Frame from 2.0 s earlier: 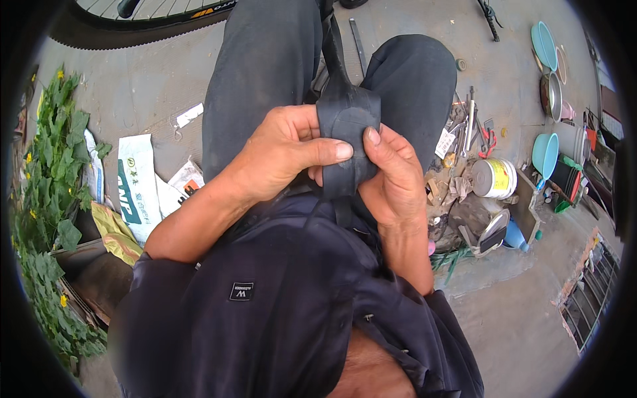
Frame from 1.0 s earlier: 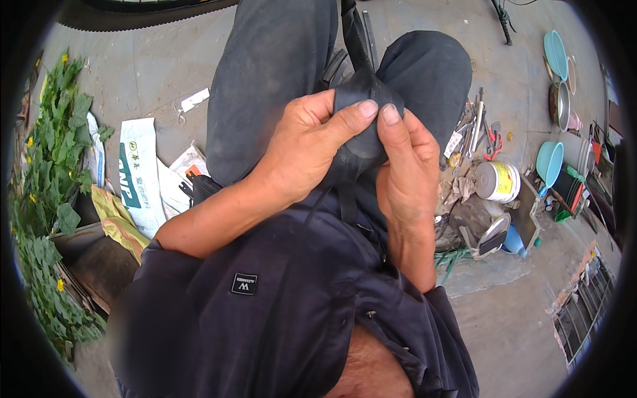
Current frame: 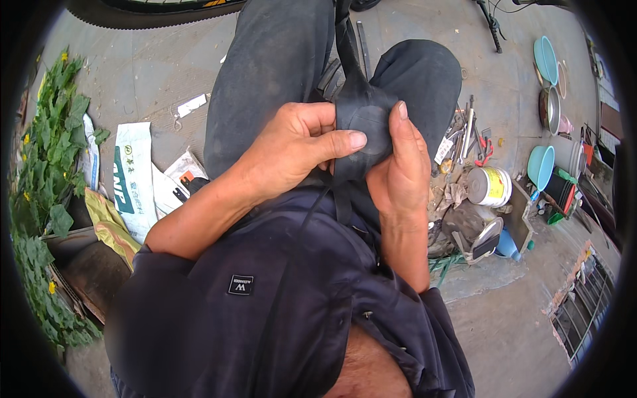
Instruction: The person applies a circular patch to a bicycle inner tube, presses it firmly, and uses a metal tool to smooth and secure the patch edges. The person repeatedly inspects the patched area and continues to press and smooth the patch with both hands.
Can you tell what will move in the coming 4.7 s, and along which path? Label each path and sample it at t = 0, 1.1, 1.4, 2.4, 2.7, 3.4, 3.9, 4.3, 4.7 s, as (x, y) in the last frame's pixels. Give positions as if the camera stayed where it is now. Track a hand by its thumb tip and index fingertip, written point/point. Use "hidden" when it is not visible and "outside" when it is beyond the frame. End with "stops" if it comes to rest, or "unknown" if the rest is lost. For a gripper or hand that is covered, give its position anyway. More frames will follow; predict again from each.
black patched bicycle inner tube: (362, 117) (357, 124) (364, 160) (391, 94) (393, 90) (387, 89) (401, 65) (392, 118) (416, 111)
left hand: (360, 141)/(363, 132) (361, 86)/(378, 118) (362, 90)/(376, 121) (425, 9)/(418, 24) (398, 10)/(388, 36) (394, 67)/(381, 81) (396, 23)/(400, 56) (376, 57)/(386, 88) (438, 56)/(430, 56)
right hand: (407, 103)/(365, 102) (340, 212)/(335, 195) (351, 248)/(349, 232) (414, 121)/(378, 107) (412, 102)/(397, 93) (410, 72)/(403, 77) (444, 53)/(430, 49) (416, 139)/(411, 135) (407, 161)/(403, 145)

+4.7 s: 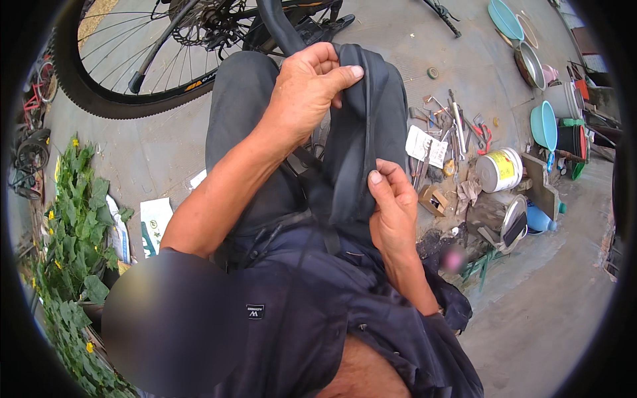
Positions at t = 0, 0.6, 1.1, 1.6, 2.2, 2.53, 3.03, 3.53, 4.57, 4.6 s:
black patched bicycle inner tube: (362, 124) (306, 62) (294, 79) (306, 88) (301, 85) (302, 83) (297, 85) (298, 84) (303, 78) (303, 80)
left hand: (357, 69)/(352, 73) (267, 8)/(273, 14) (267, 39)/(268, 44) (268, 28)/(269, 36) (261, 49)/(250, 42) (305, 102)/(288, 60) (304, 112)/(282, 61) (303, 102)/(281, 57) (305, 110)/(286, 60) (304, 110)/(285, 59)
right hand: (373, 171)/(369, 159) (326, 76)/(317, 79) (308, 81)/(316, 86) (326, 89)/(331, 91) (322, 88)/(326, 91) (327, 77)/(321, 88) (315, 74)/(307, 81) (315, 78)/(315, 88) (322, 95)/(335, 108) (322, 94)/(336, 108)

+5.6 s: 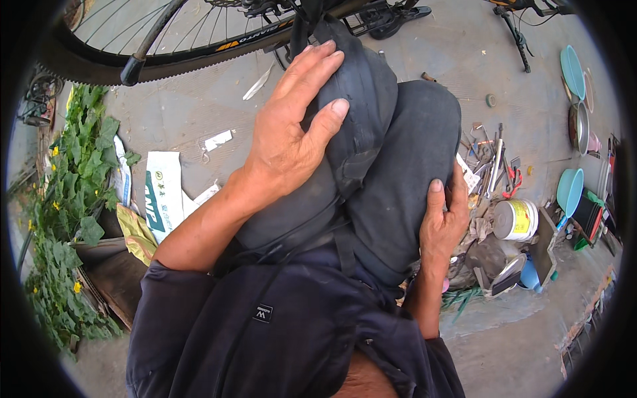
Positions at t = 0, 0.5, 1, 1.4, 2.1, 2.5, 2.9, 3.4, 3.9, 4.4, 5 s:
black patched bicycle inner tube: (358, 101) (358, 100) (358, 100) (354, 104) (355, 106) (356, 109) (354, 116) (356, 111) (334, 104) (294, 92) (283, 83)
left hand: (343, 109)/(340, 58) (338, 101)/(342, 57) (337, 101)/(335, 60) (328, 108)/(312, 81) (345, 108)/(326, 124) (337, 111)/(329, 122) (336, 111)/(348, 113) (331, 104)/(349, 102) (305, 84)/(324, 86) (262, 71)/(288, 68) (261, 62)/(293, 55)
right hand: (435, 180)/(454, 161) (439, 178)/(456, 159) (440, 177)/(456, 160) (436, 159)/(449, 146) (378, 100)/(385, 102) (380, 104)/(383, 103) (381, 110)/(384, 106) (380, 107)/(384, 106) (397, 113)/(405, 111) (394, 209)/(397, 211) (437, 202)/(439, 202)

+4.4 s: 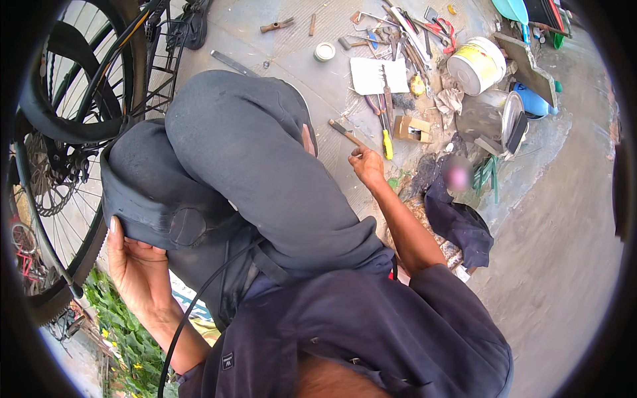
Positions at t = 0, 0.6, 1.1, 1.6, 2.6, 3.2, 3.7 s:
black patched bicycle inner tube: (137, 211) (125, 217) (120, 223) (123, 221) (147, 197) (155, 195) (149, 202)
metal rasp with wooden handle: (347, 135) (347, 135) (350, 133) (348, 132) (319, 120) (270, 226) (120, 286)
left hand: (108, 230)/(119, 204) (101, 231)/(112, 195) (96, 234)/(108, 200) (100, 230)/(112, 199) (119, 212)/(128, 189) (126, 199)/(143, 184) (122, 209)/(141, 190)
right hand: (350, 158)/(355, 156) (388, 113)/(390, 111) (364, 135)/(367, 136) (353, 138)/(357, 137) (342, 111)/(325, 104) (362, 179)/(363, 141) (238, 206)/(210, 173)

